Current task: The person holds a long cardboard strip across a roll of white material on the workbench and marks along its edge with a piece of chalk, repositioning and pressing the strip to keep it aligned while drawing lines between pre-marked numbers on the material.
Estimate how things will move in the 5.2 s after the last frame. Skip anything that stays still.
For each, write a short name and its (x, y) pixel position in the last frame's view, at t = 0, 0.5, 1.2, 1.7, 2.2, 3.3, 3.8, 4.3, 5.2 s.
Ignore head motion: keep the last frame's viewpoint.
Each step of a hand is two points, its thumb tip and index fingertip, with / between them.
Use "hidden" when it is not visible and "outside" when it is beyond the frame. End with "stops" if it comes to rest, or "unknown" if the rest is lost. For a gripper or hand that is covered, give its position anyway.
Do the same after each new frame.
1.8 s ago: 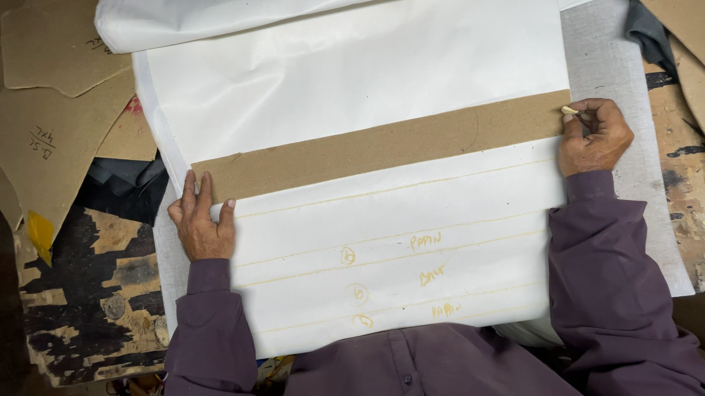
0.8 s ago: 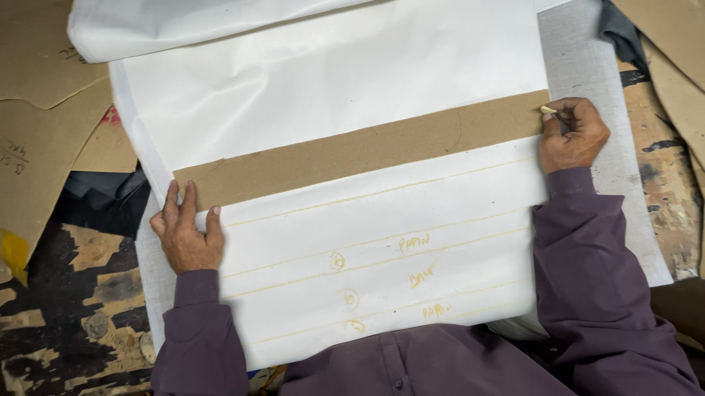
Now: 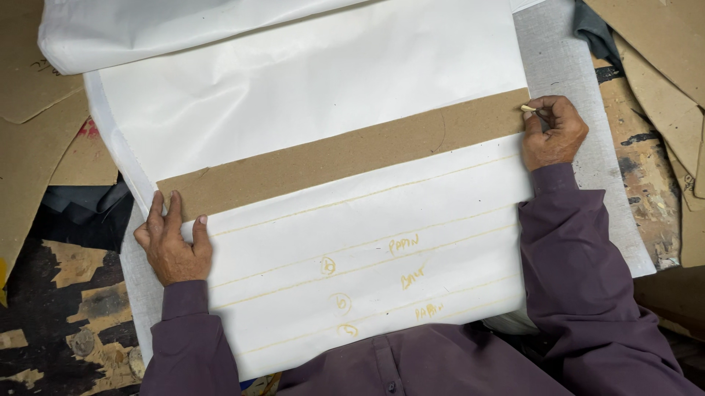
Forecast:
long brown cardboard strip: (350, 154) (351, 153) (373, 148) (368, 149) (368, 149) (372, 150) (364, 154) (360, 163) (365, 150)
small yellow chalk piece: (528, 108) (528, 107) (279, 205) (208, 221) (184, 223) hidden (328, 185) (488, 145) (566, 115)
left hand: (204, 219)/(177, 196) (206, 217)/(181, 194) (193, 215)/(222, 177) (192, 213)/(222, 172) (199, 214)/(217, 170) (195, 208)/(220, 175) (193, 213)/(216, 175) (187, 218)/(207, 183) (194, 218)/(213, 185)
right hand: (531, 111)/(531, 102) (535, 111)/(532, 105) (288, 208)/(279, 201) (211, 224)/(198, 219) (191, 225)/(176, 218) (193, 225)/(179, 225) (336, 188)/(331, 187) (498, 150)/(493, 146) (554, 117)/(554, 109)

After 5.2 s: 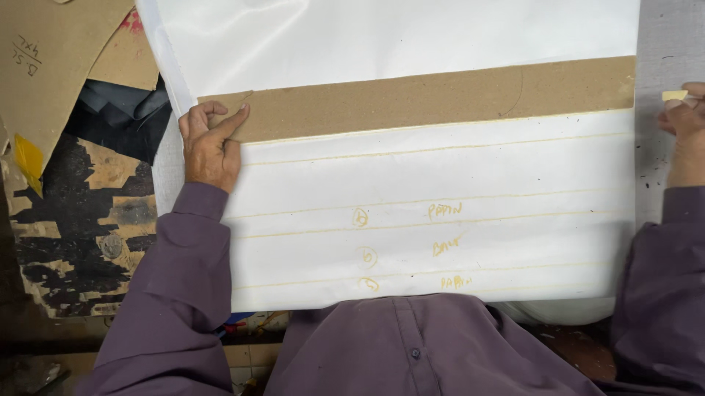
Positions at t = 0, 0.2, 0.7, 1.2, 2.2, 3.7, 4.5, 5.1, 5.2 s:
long brown cardboard strip: (421, 100) (418, 100) (415, 99) (418, 100) (406, 102) stops
small yellow chalk piece: (674, 96) (515, 155) hidden hidden (420, 179) (430, 178) (431, 174) (451, 166) (454, 165)
left hand: (227, 143)/(251, 111) (238, 136)/(251, 111) stops
right hand: (657, 96)/(661, 86) (519, 162)/(520, 151) (351, 186)/(345, 180) (354, 185)/(348, 178) (426, 188)/(423, 173) (435, 183)/(433, 175) (434, 184)/(433, 175) (453, 169)/(454, 161) (454, 170)/(455, 162)

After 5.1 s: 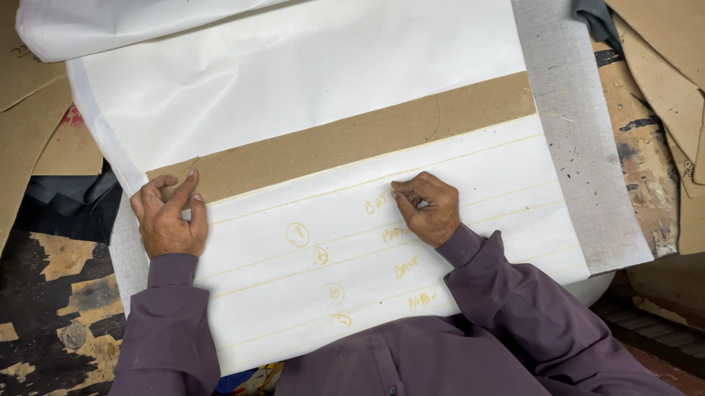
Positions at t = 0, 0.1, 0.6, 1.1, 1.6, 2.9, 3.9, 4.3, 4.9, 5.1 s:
small yellow chalk piece: (394, 190) (397, 189) (382, 191) (393, 197) (430, 154) (363, 173) (368, 174) (375, 167) (379, 170) (383, 170)
left hand: (197, 199)/(198, 178) (197, 198)/(198, 177) (196, 199)/(198, 178) (196, 199)/(197, 179) (219, 206)/(201, 178) stops
right hand: (397, 193)/(396, 186) (398, 193)/(397, 186) (385, 199)/(384, 190) (394, 202)/(393, 195) (431, 160)/(433, 147) (366, 179)/(364, 169) (372, 180)/(369, 171) (378, 172)/(376, 163) (381, 173)/(385, 172) (383, 171)/(387, 170)

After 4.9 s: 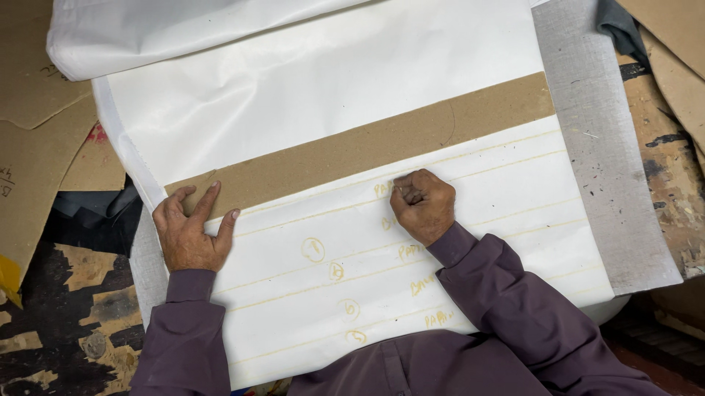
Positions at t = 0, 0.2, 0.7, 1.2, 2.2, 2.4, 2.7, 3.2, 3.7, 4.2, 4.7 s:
small yellow chalk piece: (395, 185) (400, 184) (459, 145) (558, 95) (539, 93) (541, 108) (541, 114) (541, 114) (542, 112) (292, 141) (173, 177)
left hand: (239, 213)/(218, 189) (239, 214)/(218, 189) (237, 214)/(218, 189) (234, 210)/(182, 187) (225, 203)/(174, 181) (227, 215)/(176, 193) (227, 218)/(176, 197) (228, 222)/(178, 201) (252, 198)/(202, 191) (280, 193)/(202, 179) (285, 192)/(188, 191)
right hand: (397, 188)/(402, 186) (399, 186)/(404, 184) (458, 152)/(459, 140) (565, 96)/(562, 88) (546, 93)/(541, 88) (548, 108)/(544, 106) (548, 114)/(545, 109) (548, 113)/(542, 111) (553, 121)/(546, 117) (299, 147)/(283, 137) (180, 177)/(169, 174)

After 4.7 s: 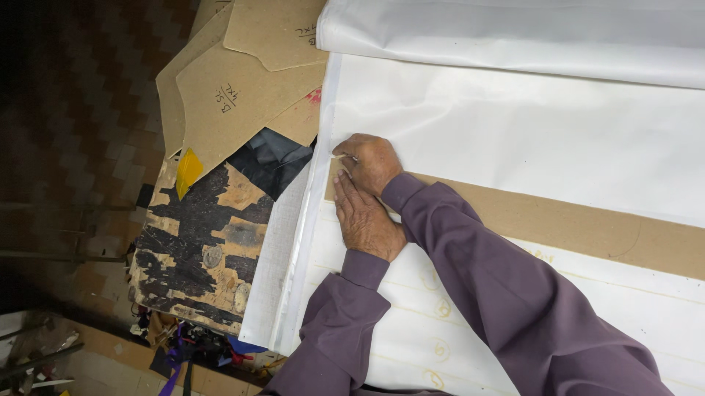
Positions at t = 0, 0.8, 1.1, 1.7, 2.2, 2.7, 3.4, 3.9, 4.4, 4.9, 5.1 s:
long brown cardboard strip: (534, 224) (515, 219) (498, 218) (517, 217) (524, 212) (531, 186) (529, 187) (532, 187) (536, 169) stops
small yellow chalk piece: (338, 156) (562, 204) outside outside outside (668, 237) (448, 236) (450, 242) (505, 198) (454, 233) (441, 239)
left hand: (423, 214)/(345, 174) (427, 219)/(345, 176) (422, 220)/(339, 178) (415, 219)/(352, 172) (380, 206)/(372, 164) (390, 183)/(379, 142) stops
right hand: (344, 158)/(337, 152) (571, 208)/(565, 203) outside outside outside (668, 238)/(673, 233) (453, 240)/(449, 234) (452, 246)/(449, 238) (502, 204)/(510, 194) (456, 239)/(455, 227) (444, 242)/(440, 235)

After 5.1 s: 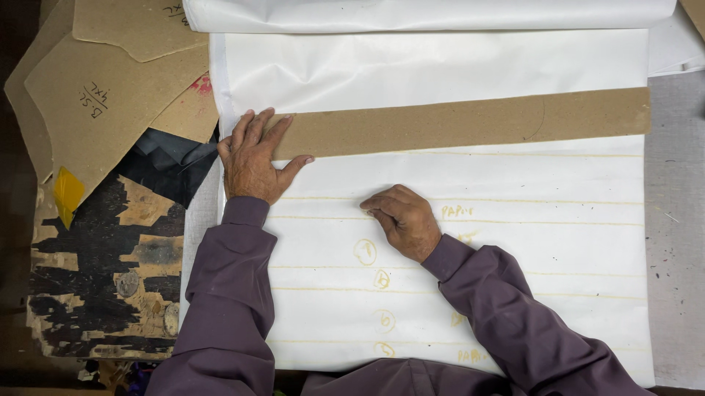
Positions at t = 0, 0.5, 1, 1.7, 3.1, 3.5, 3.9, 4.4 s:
small yellow chalk piece: (367, 210) (367, 207) (366, 212) (386, 202) (397, 208) (485, 147) (443, 151) (435, 152)
right hand: (371, 213)/(366, 207) (375, 206)/(366, 203) (377, 211)/(367, 207) (393, 205)/(385, 200) (401, 215)/(394, 208) (486, 154)/(489, 142) (448, 154)/(446, 146) (441, 157)/(440, 146)

